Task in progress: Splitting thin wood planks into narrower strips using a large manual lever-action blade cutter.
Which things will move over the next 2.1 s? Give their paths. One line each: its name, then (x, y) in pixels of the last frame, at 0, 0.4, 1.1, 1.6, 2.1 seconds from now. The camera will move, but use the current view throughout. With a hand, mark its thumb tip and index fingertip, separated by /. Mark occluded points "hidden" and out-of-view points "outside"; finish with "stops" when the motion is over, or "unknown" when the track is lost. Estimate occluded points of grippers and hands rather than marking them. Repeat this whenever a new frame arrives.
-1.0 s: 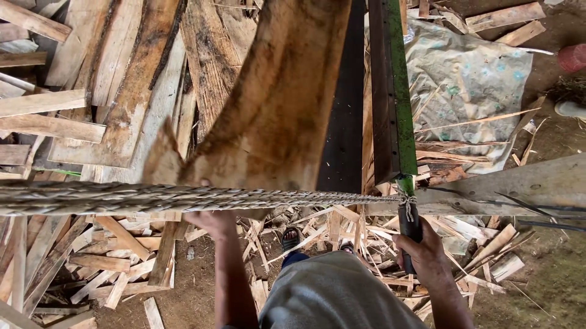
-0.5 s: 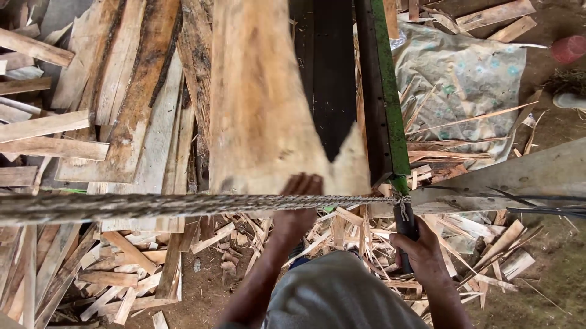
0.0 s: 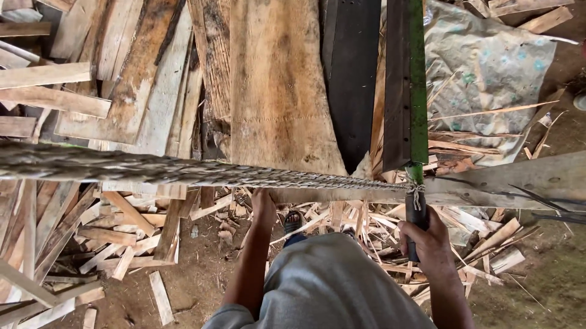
wide thin wood plank: (277, 91) (283, 93) (294, 112) (291, 104) (322, 111)
green cutter lever blade with black handle: (408, 96) (405, 101) (408, 104) (412, 102) (404, 115)
left hand: (267, 185)/(268, 190) (270, 173)/(281, 176) (287, 229)/(288, 225) (257, 193)/(258, 194) (286, 156)/(283, 136)
right hand: (402, 224)/(407, 218) (400, 226)/(406, 216) (404, 222)/(409, 216) (403, 220)/(409, 214) (394, 213)/(403, 200)

